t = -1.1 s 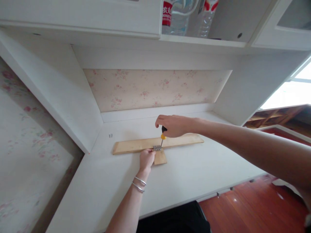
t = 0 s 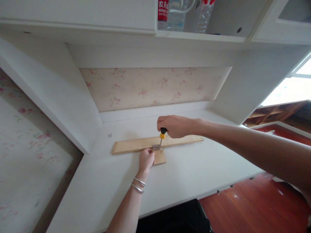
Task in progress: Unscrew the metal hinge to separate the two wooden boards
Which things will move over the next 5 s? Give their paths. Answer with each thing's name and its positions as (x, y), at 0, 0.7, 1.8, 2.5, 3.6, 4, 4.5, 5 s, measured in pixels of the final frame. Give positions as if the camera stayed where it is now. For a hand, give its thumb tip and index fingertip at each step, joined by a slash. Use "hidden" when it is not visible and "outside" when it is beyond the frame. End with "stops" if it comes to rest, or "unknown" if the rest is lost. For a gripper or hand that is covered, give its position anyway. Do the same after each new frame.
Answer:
yellow and black screwdriver: (162, 135) (163, 134) (200, 157) (199, 156) (188, 154) stops
metal hinge: (156, 148) (157, 148) hidden hidden (164, 148) stops
left hand: (155, 150)/(156, 153) (154, 151)/(151, 153) (164, 147)/(160, 149) (164, 145)/(159, 152) (164, 148)/(160, 150) (163, 145)/(159, 150) (163, 144)/(159, 148) (163, 148)/(162, 149)
right hand: (172, 130)/(161, 133) (174, 129)/(168, 134) (211, 162)/(210, 156) (209, 161)/(208, 156) (197, 157)/(195, 154) stops

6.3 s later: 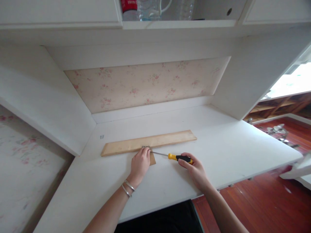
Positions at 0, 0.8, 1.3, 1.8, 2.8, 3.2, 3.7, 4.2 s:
left hand: (150, 152)/(149, 150) (148, 149)/(150, 149) (147, 151)/(150, 150) (143, 152)/(147, 148) (143, 152)/(149, 148) (143, 152)/(149, 149) stops
right hand: (181, 160)/(182, 155) (177, 159)/(175, 156) (176, 159)/(174, 158) (177, 158)/(176, 159) (178, 156)/(176, 156) (178, 156)/(175, 157) (176, 158)/(174, 158) (170, 162)/(168, 158)

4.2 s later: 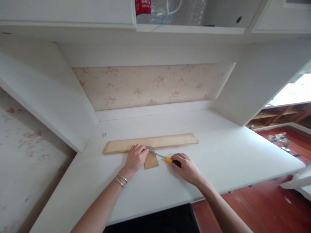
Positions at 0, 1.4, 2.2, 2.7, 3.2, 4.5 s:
yellow and black screwdriver: (169, 160) (167, 160) (167, 160) hidden hidden (168, 144)
metal hinge: (151, 150) (149, 151) (144, 148) hidden hidden (145, 149)
small metal screw: hidden hidden (117, 131) (96, 131) (98, 141) (98, 141)
left hand: (148, 152)/(148, 152) (144, 153)/(147, 151) (140, 154)/(140, 157) (134, 156)/(136, 159) (135, 153)/(136, 156) (141, 151)/(144, 154)
right hand: (172, 163)/(171, 160) (150, 147)/(149, 150) (126, 133)/(127, 133) (104, 134)/(106, 132) (106, 130)/(109, 128) (174, 140)/(173, 137)

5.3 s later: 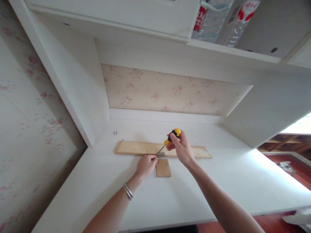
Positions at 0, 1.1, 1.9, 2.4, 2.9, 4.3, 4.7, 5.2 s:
yellow and black screwdriver: (168, 141) (162, 137) (161, 138) (162, 138) (161, 138) (162, 139) stops
left hand: (157, 158)/(158, 164) (157, 155)/(157, 161) (157, 155)/(157, 162) (156, 155)/(156, 163) (156, 155)/(156, 162) (152, 156)/(157, 156) stops
right hand: (172, 135)/(172, 134) (160, 130)/(165, 128) (159, 136)/(160, 129) (161, 134)/(159, 129) (159, 133)/(158, 129) (160, 134)/(159, 129) (160, 133)/(158, 129) (159, 137)/(156, 130)

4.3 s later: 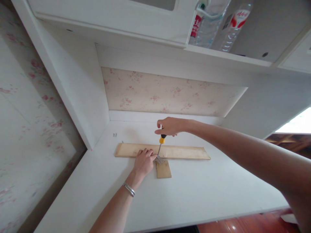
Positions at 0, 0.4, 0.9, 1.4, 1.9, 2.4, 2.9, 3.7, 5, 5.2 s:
yellow and black screwdriver: (162, 140) (162, 140) (161, 141) (163, 139) (161, 139) (163, 139) (161, 140) (174, 136) (197, 167) (196, 166)
metal hinge: (160, 160) (159, 160) (160, 160) (160, 160) (160, 160) (160, 159) (160, 160) (160, 159) (165, 153) (163, 152)
left hand: (153, 158)/(157, 157) (152, 157)/(158, 157) (152, 158)/(158, 157) (152, 157)/(158, 157) (153, 157)/(158, 157) (153, 157)/(158, 157) (153, 158)/(158, 157) (153, 158)/(159, 153) (164, 150)/(160, 152) (164, 148)/(158, 151)
right hand: (160, 135)/(159, 130) (160, 134)/(158, 130) (160, 138)/(157, 131) (159, 133)/(157, 129) (159, 137)/(156, 131) (159, 132)/(159, 129) (161, 137)/(156, 132) (186, 139)/(182, 136) (206, 170)/(204, 168) (205, 170)/(203, 168)

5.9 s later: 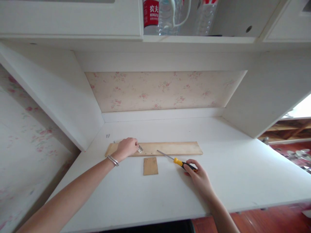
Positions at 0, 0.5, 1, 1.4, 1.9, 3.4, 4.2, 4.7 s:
yellow and black screwdriver: (178, 162) (178, 161) (178, 161) (178, 161) (177, 161) (162, 152) (149, 144) (152, 144)
metal hinge: (139, 149) (140, 148) (141, 148) (141, 147) (140, 149) (142, 156) stops
left hand: (138, 145)/(136, 147) (140, 143)/(140, 145) (141, 143)/(142, 146) (141, 143)/(143, 145) (141, 146)/(143, 146) (141, 153)/(143, 154) (142, 154)/(143, 158) (141, 154)/(142, 159)
right hand: (186, 165)/(186, 163) (186, 165)/(186, 163) (185, 165)/(186, 163) (185, 165)/(186, 163) (184, 166)/(184, 163) (159, 158)/(160, 156) (145, 151)/(148, 150) (148, 151)/(150, 150)

